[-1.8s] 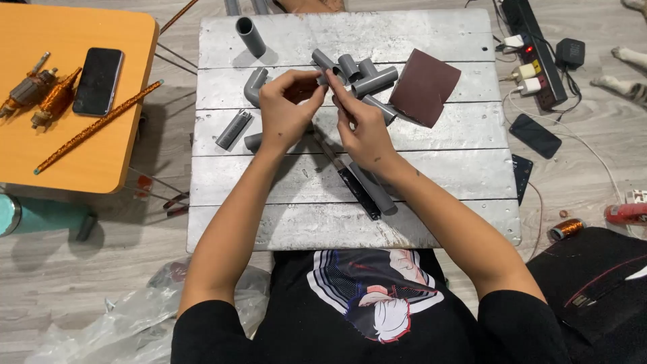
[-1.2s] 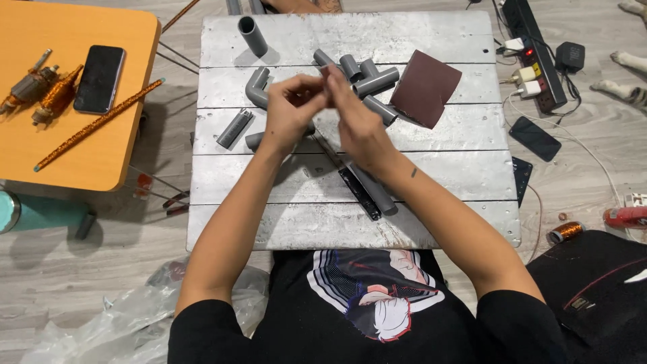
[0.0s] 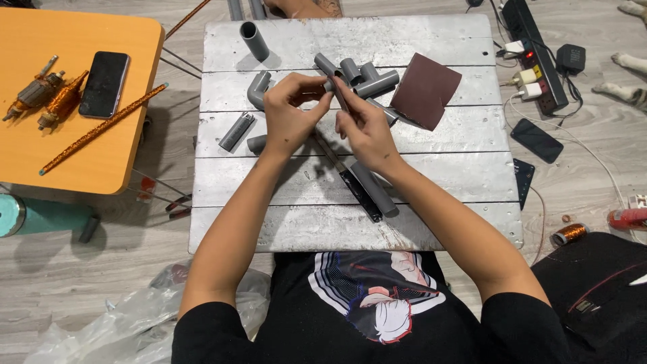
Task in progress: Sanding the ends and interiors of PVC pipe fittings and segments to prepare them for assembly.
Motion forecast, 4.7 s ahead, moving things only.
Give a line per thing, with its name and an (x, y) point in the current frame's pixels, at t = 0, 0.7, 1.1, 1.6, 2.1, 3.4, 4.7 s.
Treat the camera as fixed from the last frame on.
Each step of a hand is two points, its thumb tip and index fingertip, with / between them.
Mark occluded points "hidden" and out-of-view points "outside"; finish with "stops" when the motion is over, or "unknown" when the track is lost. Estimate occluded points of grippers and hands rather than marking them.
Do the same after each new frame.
small gray PVC ring: (329, 86) (305, 70) (320, 75) (334, 94) (338, 94) (330, 83) (331, 88)
small folded maroon sandpaper piece: (338, 91) (347, 82) (365, 82) (358, 91) (375, 69) (333, 81) (339, 92)
left hand: (331, 93)/(326, 78) (309, 81)/(303, 65) (320, 86)/(317, 64) (338, 107)/(336, 84) (340, 107)/(338, 78) (330, 91)/(323, 74) (333, 94)/(330, 78)
right hand: (340, 112)/(333, 78) (352, 109)/(341, 68) (385, 88)/(369, 77) (376, 96)/(375, 74) (393, 76)/(395, 44) (346, 108)/(336, 75) (343, 116)/(335, 76)

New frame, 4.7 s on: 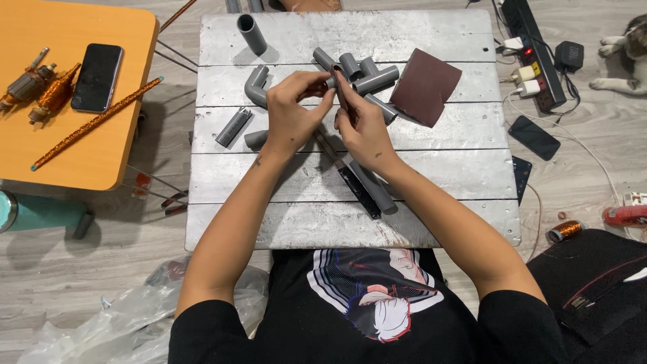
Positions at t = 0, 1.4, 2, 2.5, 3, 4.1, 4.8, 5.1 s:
small gray PVC ring: (331, 82) (334, 84) (334, 84) (318, 68) (335, 85) (327, 76) (330, 76) (340, 85)
small folded maroon sandpaper piece: (339, 87) (339, 82) (341, 86) (362, 75) (354, 86) (336, 78) (333, 72) (347, 65)
left hand: (332, 88)/(329, 72) (333, 96)/(335, 77) (336, 90)/(334, 73) (319, 80)/(315, 61) (338, 95)/(336, 73) (332, 86)/(324, 70) (333, 85)/(329, 69) (338, 97)/(341, 76)
right hand: (342, 111)/(334, 70) (345, 113)/(334, 71) (347, 108)/(338, 69) (374, 89)/(362, 67) (370, 94)/(364, 75) (347, 101)/(337, 69) (346, 99)/(334, 64) (365, 95)/(357, 53)

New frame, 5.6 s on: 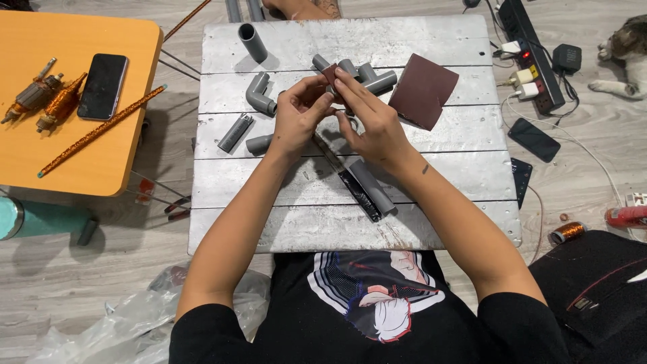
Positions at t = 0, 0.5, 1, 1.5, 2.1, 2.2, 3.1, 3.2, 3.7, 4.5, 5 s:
small folded maroon sandpaper piece: (332, 78) (325, 82) (325, 83) (328, 74) (321, 83) (324, 78) (317, 87) (328, 80) (330, 80) (322, 86) (320, 85)
right hand: (340, 114)/(336, 79) (347, 107)/(331, 87) (347, 105)/(331, 84) (347, 103)/(338, 77) (344, 111)/(329, 88) (345, 104)/(333, 81) (340, 112)/(323, 92) (348, 104)/(333, 82) (351, 106)/(335, 85) (349, 112)/(330, 92) (348, 108)/(329, 88)

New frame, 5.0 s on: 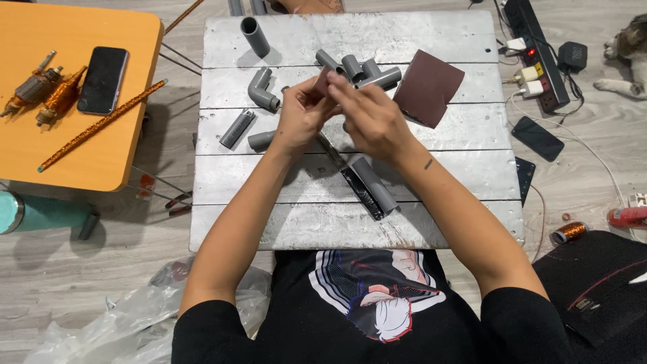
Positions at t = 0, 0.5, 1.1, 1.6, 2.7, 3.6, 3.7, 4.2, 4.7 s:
small folded maroon sandpaper piece: (322, 82) (322, 83) (338, 67) (340, 67) (326, 79) (331, 72) (320, 79) (333, 73) (334, 73)
left hand: (339, 99)/(343, 87) (342, 92)/(345, 87) (335, 95)/(338, 78) (332, 92)/(336, 74) (328, 84)/(329, 70) (330, 87)/(332, 72) (342, 90)/(344, 79) (338, 89)/(340, 76) (336, 88)/(334, 70)
right hand: (350, 106)/(332, 85) (343, 108)/(326, 89) (356, 93)/(347, 71) (355, 103)/(346, 72) (343, 108)/(327, 86) (351, 102)/(335, 78) (342, 109)/(326, 88) (357, 101)/(341, 78) (350, 103)/(342, 69)

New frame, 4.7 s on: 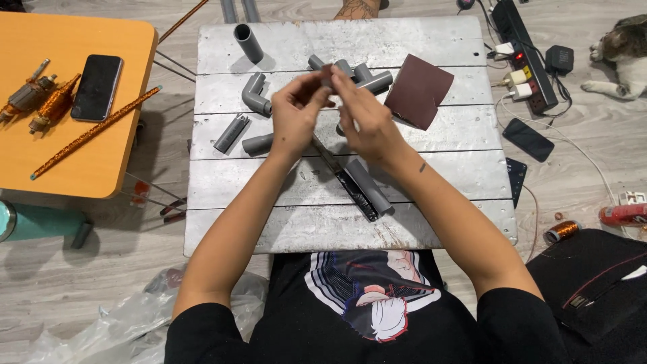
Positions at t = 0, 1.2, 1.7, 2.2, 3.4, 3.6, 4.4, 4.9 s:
small folded maroon sandpaper piece: (328, 77) (332, 81) (330, 79) (328, 80) (363, 102) (370, 78) (333, 81) (332, 84)
left hand: (330, 92)/(328, 74) (329, 97)/(328, 80) (333, 97)/(333, 81) (335, 100)/(337, 86) (325, 97)/(325, 75) (334, 105)/(334, 83) (329, 99)/(328, 80) (330, 94)/(323, 74)
right hand: (344, 107)/(335, 73) (339, 106)/(333, 74) (343, 100)/(332, 71) (346, 102)/(336, 76) (380, 100)/(387, 90) (384, 79)/(401, 78) (344, 109)/(334, 72) (344, 106)/(335, 74)

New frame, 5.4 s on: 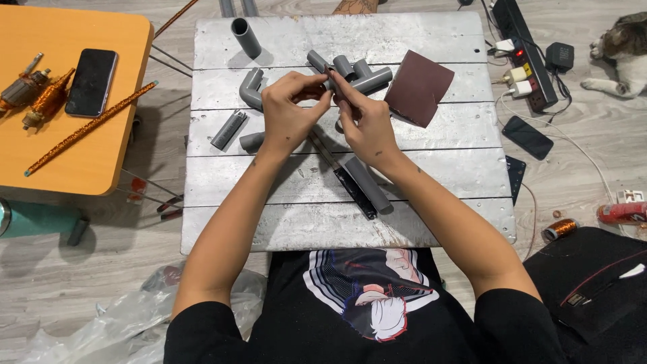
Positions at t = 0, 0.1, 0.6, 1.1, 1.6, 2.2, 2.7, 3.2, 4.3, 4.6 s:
small folded maroon sandpaper piece: (333, 83) (330, 81) (332, 82) (330, 79) (342, 73) (335, 78) (335, 81) (333, 80) (332, 77) (339, 73)
left hand: (331, 91)/(325, 71) (326, 87)/(322, 68) (329, 89)/(325, 71) (340, 100)/(336, 82) (331, 95)/(329, 75) (330, 91)/(327, 73) (330, 87)/(325, 72) (330, 90)/(326, 73) stops
right hand: (344, 104)/(333, 70) (343, 103)/(332, 70) (344, 104)/(331, 71) (347, 104)/(335, 74) (355, 100)/(346, 60) (345, 106)/(336, 66) (345, 104)/(336, 71) (345, 107)/(334, 69) (347, 108)/(334, 65) (353, 103)/(344, 60)

